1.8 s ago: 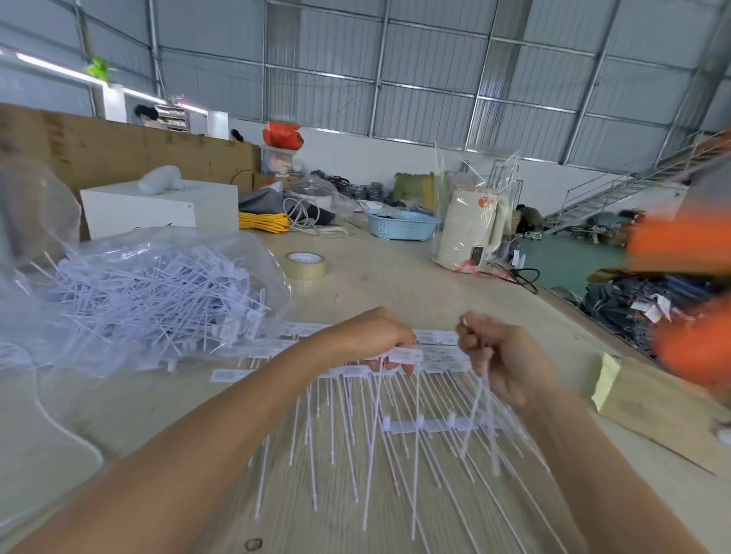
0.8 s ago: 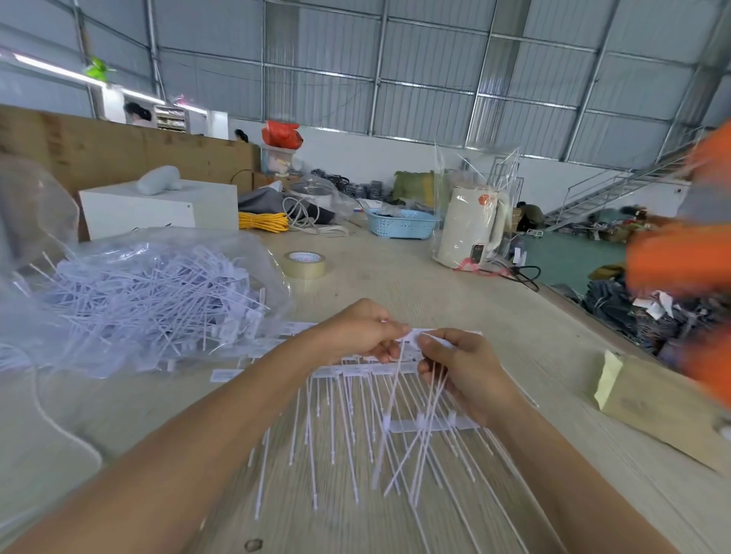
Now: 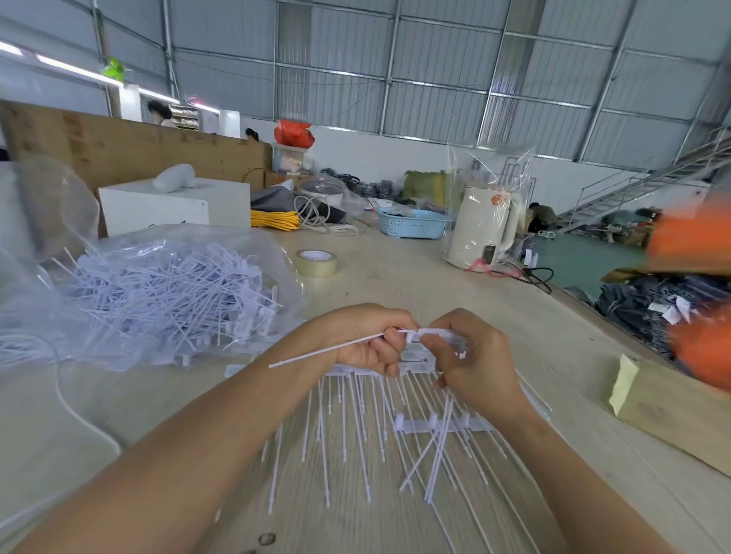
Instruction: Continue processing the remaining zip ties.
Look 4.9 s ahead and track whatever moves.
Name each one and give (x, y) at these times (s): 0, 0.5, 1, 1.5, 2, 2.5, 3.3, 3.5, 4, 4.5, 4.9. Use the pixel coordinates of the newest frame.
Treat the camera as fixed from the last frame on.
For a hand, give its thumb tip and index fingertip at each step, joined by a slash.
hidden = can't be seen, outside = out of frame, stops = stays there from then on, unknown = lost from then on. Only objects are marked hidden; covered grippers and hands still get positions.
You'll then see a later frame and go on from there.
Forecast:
small bunch of white zip ties: (443, 383) (457, 380) (437, 380) (461, 360) (447, 329) (198, 298) hidden hidden hidden hidden hidden
clear plastic bag of zip ties: (166, 295) (166, 295) (166, 295) (166, 295) (166, 295) (143, 286) (165, 293) (171, 297) stops
left hand: (416, 335)/(410, 333) (424, 315)/(413, 329) (428, 333)/(435, 351) (464, 390)/(459, 392) (441, 343)/(442, 359) (188, 287)/(193, 301) (121, 271)/(112, 267) (142, 262)/(113, 255) (225, 305)/(204, 294) (367, 356)/(368, 349) (365, 362)/(347, 362)
right hand: (426, 332)/(428, 340) (448, 321)/(452, 331) (430, 331)/(423, 336) (459, 318)/(458, 330) (442, 300)/(438, 304) (245, 257)/(243, 242) (286, 273)/(289, 213) (284, 277)/(293, 231) (331, 285)/(346, 254) (482, 361)/(482, 356) (482, 371)/(474, 350)

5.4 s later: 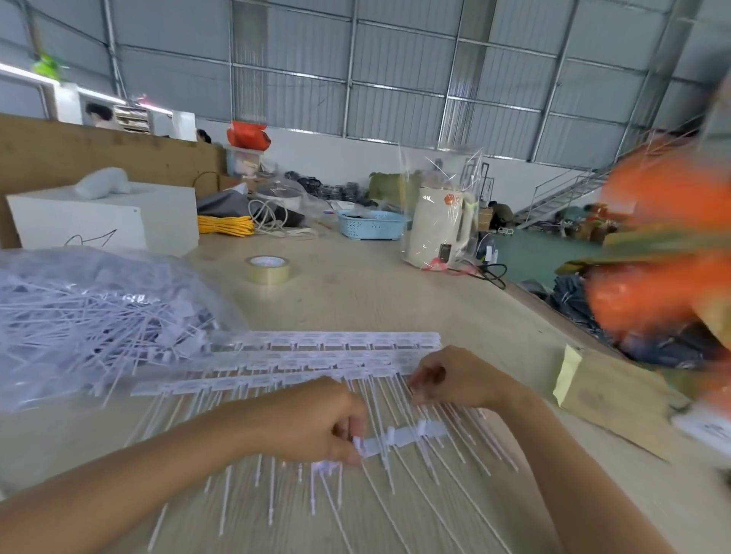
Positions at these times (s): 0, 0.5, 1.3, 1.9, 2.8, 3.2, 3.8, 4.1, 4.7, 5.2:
short strip of four white zip ties: (383, 442) (349, 391) (341, 328) (362, 361) (360, 361) (338, 360) (368, 354) (370, 355) (366, 368) (352, 360)
left hand: (370, 457)/(365, 444) (348, 380)/(346, 381) (364, 320)/(360, 326) (380, 359)/(381, 340) (373, 355)/(364, 373) (371, 328)/(380, 343) (393, 364)/(382, 325) (368, 357)/(380, 346) (371, 362)/(358, 368) (371, 357)/(377, 341)
right hand: (412, 399)/(409, 387) (414, 384)/(414, 387) (377, 313)/(366, 308) (377, 350)/(379, 359) (386, 350)/(390, 366) (436, 313)/(443, 320) (386, 344)/(387, 352) (395, 338)/(385, 338) (379, 358)/(380, 373) (448, 325)/(443, 327)

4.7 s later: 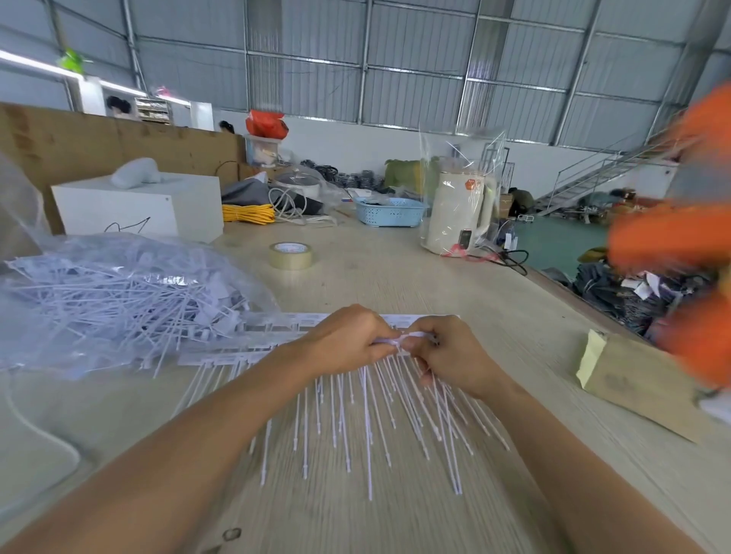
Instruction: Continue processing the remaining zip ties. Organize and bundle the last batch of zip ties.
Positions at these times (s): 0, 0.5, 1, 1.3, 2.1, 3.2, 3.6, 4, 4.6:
short strip of four white zip ties: (392, 347) (378, 340) (393, 344) (397, 336) (418, 339) (424, 335) (384, 285) (144, 336) hidden
clear plastic bag of zip ties: (131, 299) (131, 299) (131, 299) (131, 299) (131, 299) (131, 299) (131, 299) (98, 288) (117, 290)
left hand: (396, 342)/(383, 347) (397, 336)/(402, 321) (404, 349)/(406, 302) (387, 330)/(394, 316) (392, 321)/(387, 337) (430, 312)/(411, 317) (389, 295)/(392, 283) (148, 319)/(126, 348) (81, 268)/(90, 271)
right hand: (404, 338)/(406, 352) (471, 307)/(467, 309) (398, 330)/(396, 337) (409, 319)/(404, 317) (421, 315)/(419, 317) (420, 292)/(418, 293) (383, 250)/(379, 243) (218, 257)/(208, 257) (225, 259)/(223, 189)

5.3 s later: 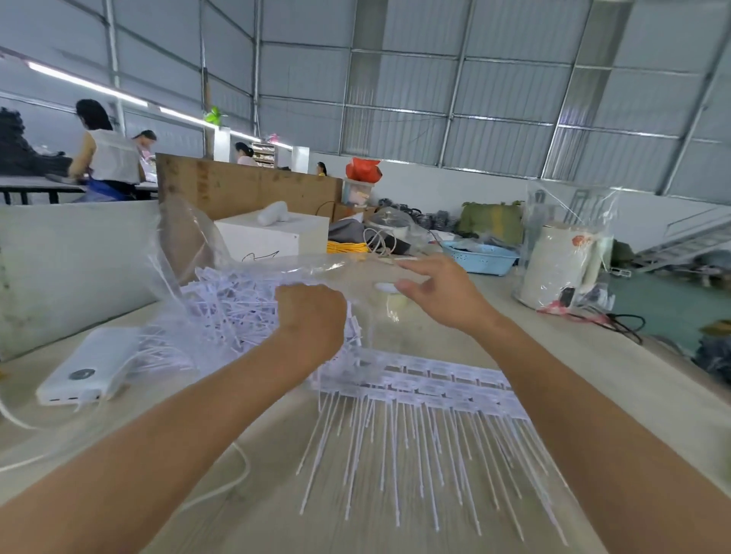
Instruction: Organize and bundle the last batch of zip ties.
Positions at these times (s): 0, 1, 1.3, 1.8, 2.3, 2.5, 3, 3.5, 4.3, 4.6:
long strip of white zip ties: (428, 400) (455, 412) (467, 395) (476, 394) (438, 390) (440, 393) (438, 412) (448, 413) (438, 407) (438, 408)
bundle of loose white zip ties: hidden hidden hidden hidden hidden hidden hidden (652, 461) (600, 452) (596, 452)
clear plastic bag of zip ties: (263, 314) (293, 323) stops
left hand: (321, 316)/(316, 310) (505, 415)/(472, 412) (512, 407)/(494, 397) (509, 419)/(493, 413) (538, 408)/(518, 411) (574, 407)/(554, 430) (560, 399)/(556, 415) (562, 388)/(565, 402) (549, 406)/(532, 422) (544, 402)/(536, 416)
right hand: (395, 280)/(396, 258) (586, 428)/(571, 415) (593, 410)/(584, 400) (589, 429)/(582, 419) (559, 411)/(566, 421) (569, 394)/(563, 407) (569, 398)/(575, 414) (632, 382)/(634, 391) (557, 402)/(553, 401) (552, 404)/(550, 407)

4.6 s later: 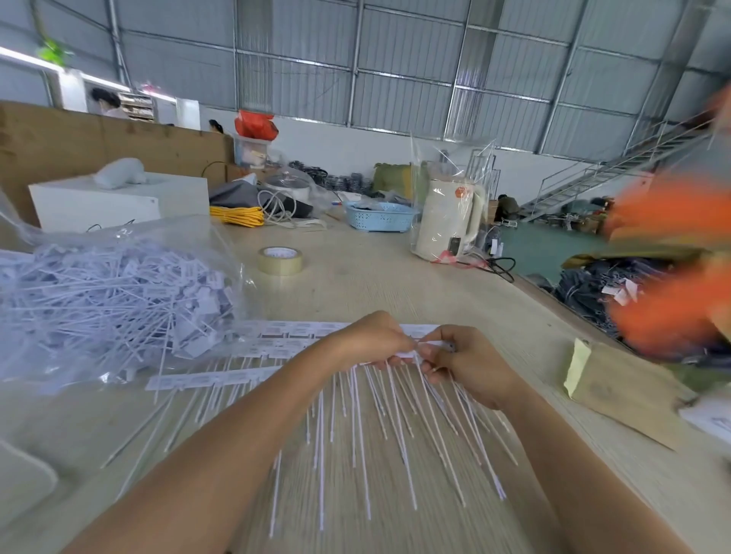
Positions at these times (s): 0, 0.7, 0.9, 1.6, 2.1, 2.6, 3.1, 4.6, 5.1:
long strip of white zip ties: (286, 372) (289, 371) (290, 373) (307, 363) (337, 360) (340, 357) (329, 366) stops
bundle of loose white zip ties: (455, 383) (514, 365) (447, 390) (440, 390) (449, 392) (476, 389) (427, 403) (466, 385) (409, 412)
left hand: (413, 346)/(404, 360) (394, 359)/(409, 353) (395, 366)/(410, 354) (398, 350)/(386, 350) (401, 329)/(391, 332) (384, 347)/(402, 349) (383, 372)/(389, 367) (357, 357)/(386, 362) (369, 372)/(373, 364)
right hand: (420, 346)/(418, 349) (490, 310)/(491, 306) (424, 336)/(423, 340) (409, 349)/(414, 360) (419, 332)/(416, 333) (454, 329)/(457, 330) (399, 347)/(408, 354) (446, 329)/(444, 331) (376, 362)/(381, 360)

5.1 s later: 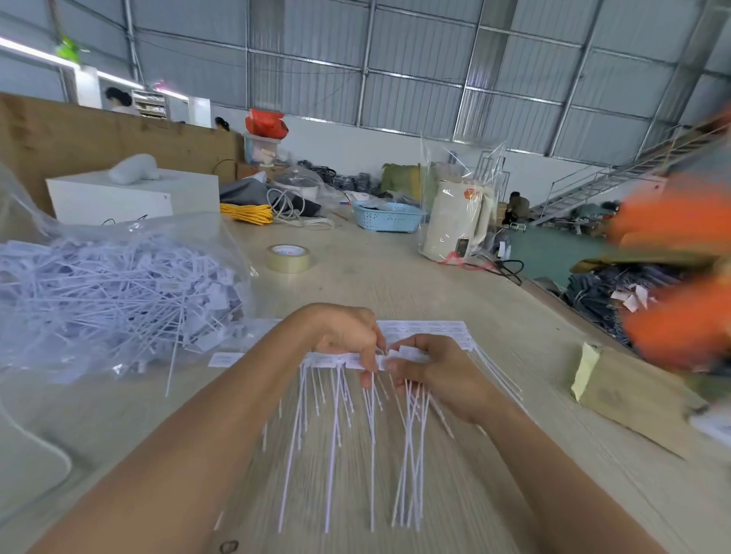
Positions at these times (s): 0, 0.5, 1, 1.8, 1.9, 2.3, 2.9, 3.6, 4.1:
long strip of white zip ties: (331, 361) (349, 344) (337, 346) (291, 368) stops
bundle of loose white zip ties: (415, 411) (430, 395) (459, 397) (451, 361) (445, 361) (405, 339) (67, 317) hidden hidden
clear plastic bag of zip ties: (130, 295) (130, 295) (130, 295) (130, 295) (130, 295) (130, 295) (121, 292) (144, 296) (115, 297)
left hand: (375, 370)/(380, 363) (390, 340)/(393, 358) (388, 337)/(379, 342) (462, 341)/(427, 362) (471, 365)/(444, 368) (399, 355)/(389, 355) (56, 305)/(53, 335) (97, 283)/(100, 278) (252, 315)/(246, 325)
right hand: (383, 360)/(388, 359) (404, 346)/(413, 348) (434, 340)/(439, 335) (443, 312)/(443, 317) (442, 310)/(443, 315) (411, 306)/(405, 311) (160, 277)/(164, 249) (247, 259)/(247, 188) (300, 265)/(294, 242)

